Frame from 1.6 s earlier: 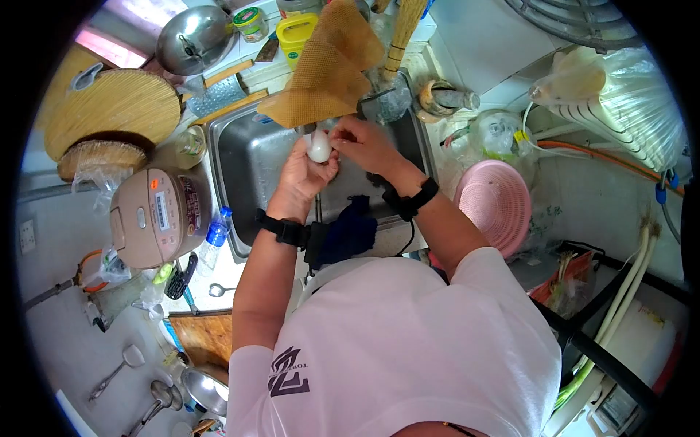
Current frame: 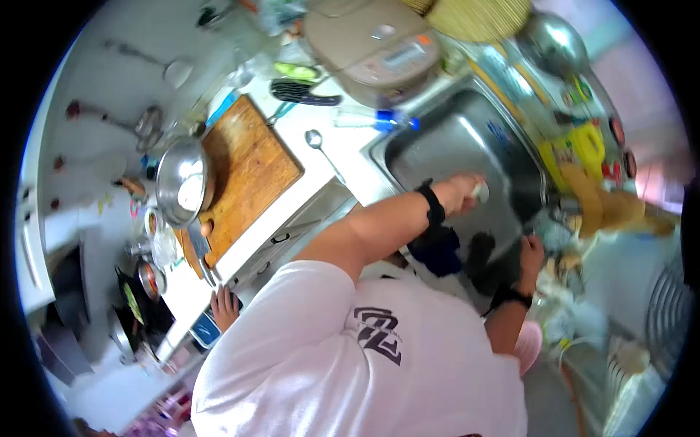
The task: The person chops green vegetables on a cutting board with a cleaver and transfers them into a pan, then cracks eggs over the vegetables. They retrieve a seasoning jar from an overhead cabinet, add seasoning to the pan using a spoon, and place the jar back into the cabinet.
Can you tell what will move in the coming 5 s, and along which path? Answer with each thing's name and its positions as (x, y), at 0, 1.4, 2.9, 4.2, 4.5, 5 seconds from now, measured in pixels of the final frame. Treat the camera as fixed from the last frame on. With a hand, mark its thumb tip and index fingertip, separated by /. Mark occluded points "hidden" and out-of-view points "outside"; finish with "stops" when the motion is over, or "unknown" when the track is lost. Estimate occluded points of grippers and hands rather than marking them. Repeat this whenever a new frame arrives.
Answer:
white egg: (480, 192) (179, 344) (168, 346) (154, 351) (142, 352) (128, 335)
brown egg: (207, 227) (207, 227) (207, 227) (157, 310) (136, 332) (122, 328)
left hand: (492, 181)/(486, 192) (171, 344)/(178, 335) (163, 344)/(167, 341) (148, 343)/(152, 345) (135, 347)/(137, 342) (121, 331)/(122, 325)
right hand: (521, 239)/(525, 239) (203, 314)/(204, 313) (174, 296)/(176, 294) (153, 312)/(154, 305) (132, 330)/(133, 328) (119, 328)/(121, 324)

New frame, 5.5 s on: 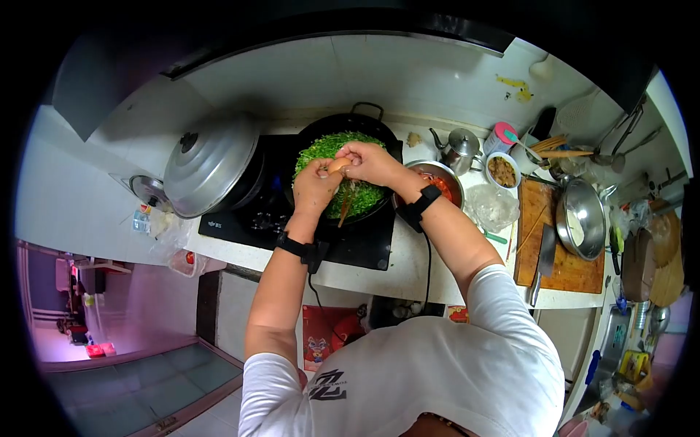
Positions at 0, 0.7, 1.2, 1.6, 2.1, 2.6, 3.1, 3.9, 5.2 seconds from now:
white egg: (324, 174) (321, 166) (310, 165) (310, 169) (307, 168) (315, 176) (364, 247) (398, 305) (386, 228)
brown egg: (339, 165) (341, 157) (362, 151) (352, 169) (360, 158) (368, 156) hidden hidden hidden
left hand: (342, 173)/(332, 165) (334, 168)/(329, 155) (325, 169)/(320, 153) (326, 167)/(323, 151) (322, 165)/(318, 151) (332, 172)/(327, 155) (384, 240)/(383, 224) (405, 282)/(411, 294) (387, 239)/(396, 214)
right hand: (343, 171)/(339, 158) (350, 161)/(342, 149) (360, 158)/(358, 148) (350, 174)/(328, 155) (360, 166)/(351, 148) (356, 158)/(354, 147) (397, 244)/(394, 235) (397, 324)/(403, 297) (405, 220)/(401, 222)

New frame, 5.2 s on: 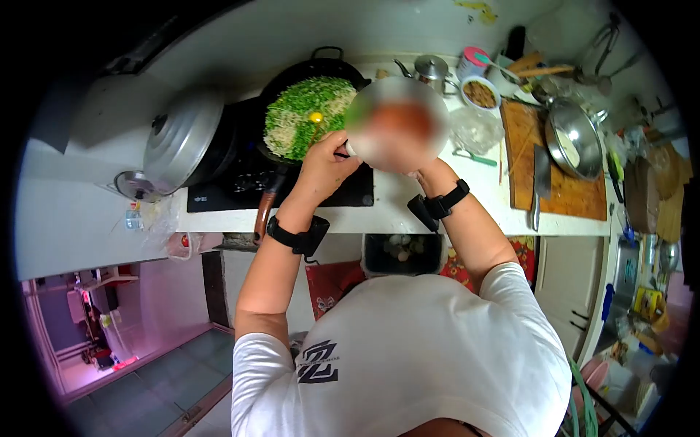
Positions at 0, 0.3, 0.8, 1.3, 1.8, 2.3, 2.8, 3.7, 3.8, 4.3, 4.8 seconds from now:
white egg: (351, 146) (319, 124) (301, 106) (301, 98) (305, 93) (306, 75) (322, 86) (310, 108) (307, 109) (320, 97) (330, 105)
left hand: (356, 160)/(361, 133) (319, 135)/(316, 114) (297, 114)/(294, 99) (297, 104)/(297, 92) (295, 104)/(298, 91) (286, 103)/(285, 83) (284, 107)/(283, 87) (287, 108)/(286, 89) (288, 107)/(288, 88) (285, 114)/(284, 99) (279, 119)/(273, 96)
right hand: (366, 131)/(365, 138) (328, 119)/(329, 109) (298, 110)/(300, 100) (302, 103)/(302, 88) (305, 103)/(303, 88) (313, 78)/(306, 64) (322, 94)/(320, 79) (318, 113)/(295, 99) (318, 112)/(296, 96) (321, 105)/(319, 90) (336, 107)/(330, 95)

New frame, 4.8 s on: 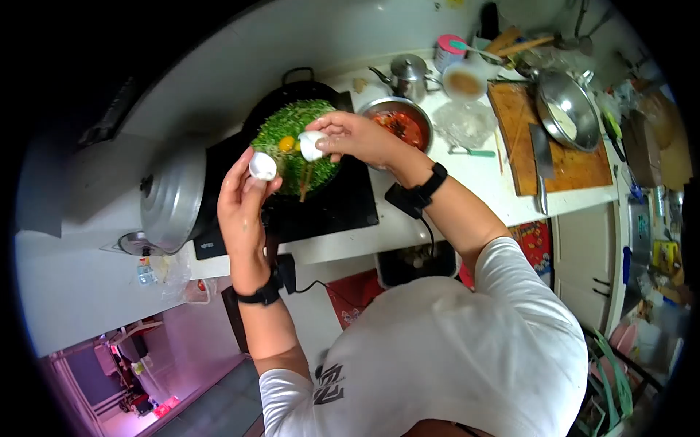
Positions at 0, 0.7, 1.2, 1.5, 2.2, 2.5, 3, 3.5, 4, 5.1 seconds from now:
white egg: (311, 145) (423, 263) hidden hidden hidden hidden hidden hidden hidden hidden
wooden chopstick: (516, 140) (516, 140) (516, 140) (516, 140) (516, 127) (508, 126) (503, 136) stops
left hand: (261, 176)/(249, 150) (406, 278)/(405, 261) (404, 278)/(404, 263) (427, 263)/(423, 252) (440, 251)/(440, 245) (435, 251)/(435, 245) (427, 258)/(428, 252) (417, 271)/(418, 264) (402, 280)/(404, 274) (387, 274)/(390, 269)
right hand: (317, 145)/(308, 131) (430, 265)/(431, 255) (494, 208)/(496, 211) (516, 161)/(513, 157) (505, 165)/(502, 163) (505, 165)/(502, 163) (465, 189)/(460, 187) (432, 225)/(422, 221) (392, 219)/(384, 216) (425, 269)/(424, 266)

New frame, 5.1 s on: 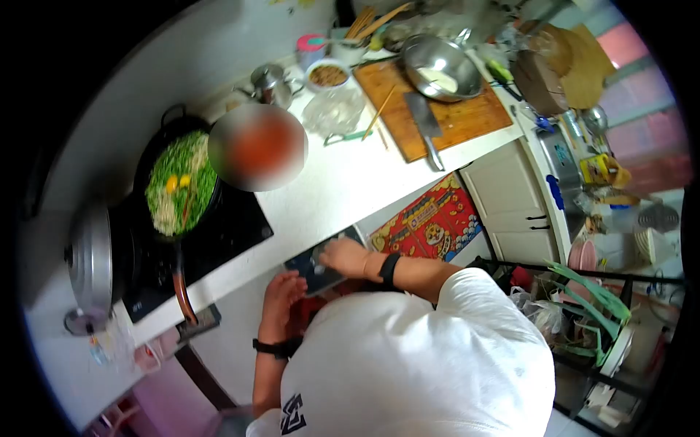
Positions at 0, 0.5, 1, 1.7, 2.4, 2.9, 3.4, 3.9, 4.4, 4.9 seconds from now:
left hand: (293, 279)/(295, 274) (312, 272)/(307, 261) (337, 265)/(327, 247) (336, 248)/(332, 246) (330, 247)/(327, 243) (328, 278)/(327, 273) (332, 271)/(331, 268) (345, 265)/(345, 260) (374, 196)/(370, 183) (379, 226)/(372, 219)
right hand: (331, 263)/(329, 260) (338, 260)/(335, 255) (392, 153)/(391, 152) (441, 78)/(438, 77) (401, 130)/(402, 127) (346, 249)/(346, 246) (352, 256)/(351, 252) (455, 103)/(452, 102) outside unknown

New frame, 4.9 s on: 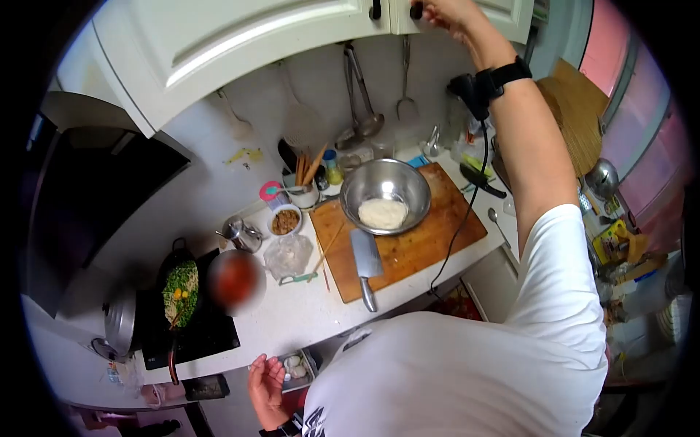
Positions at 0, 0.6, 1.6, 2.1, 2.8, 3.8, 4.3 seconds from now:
white cabinet door with black handle: (465, 15) (578, 45) (596, 59) (582, 49) (589, 74) stops
steel mixing bowl with dough: (385, 197) (385, 197) (385, 197) (385, 197) (385, 197) (356, 204) (342, 209)
left hand: (258, 362)/(262, 356) (268, 343)/(271, 337) (283, 324)/(286, 318) (282, 334)/(286, 328) (277, 340)/(280, 335) (266, 365)/(269, 359) (273, 363)/(277, 358)
right hand: outside/(415, 2) (618, 76)/(610, 70) (640, 130)/(633, 121) (623, 135)/(615, 124) (477, 194)/(474, 197) (382, 221)/(382, 223) (373, 225)/(377, 229)

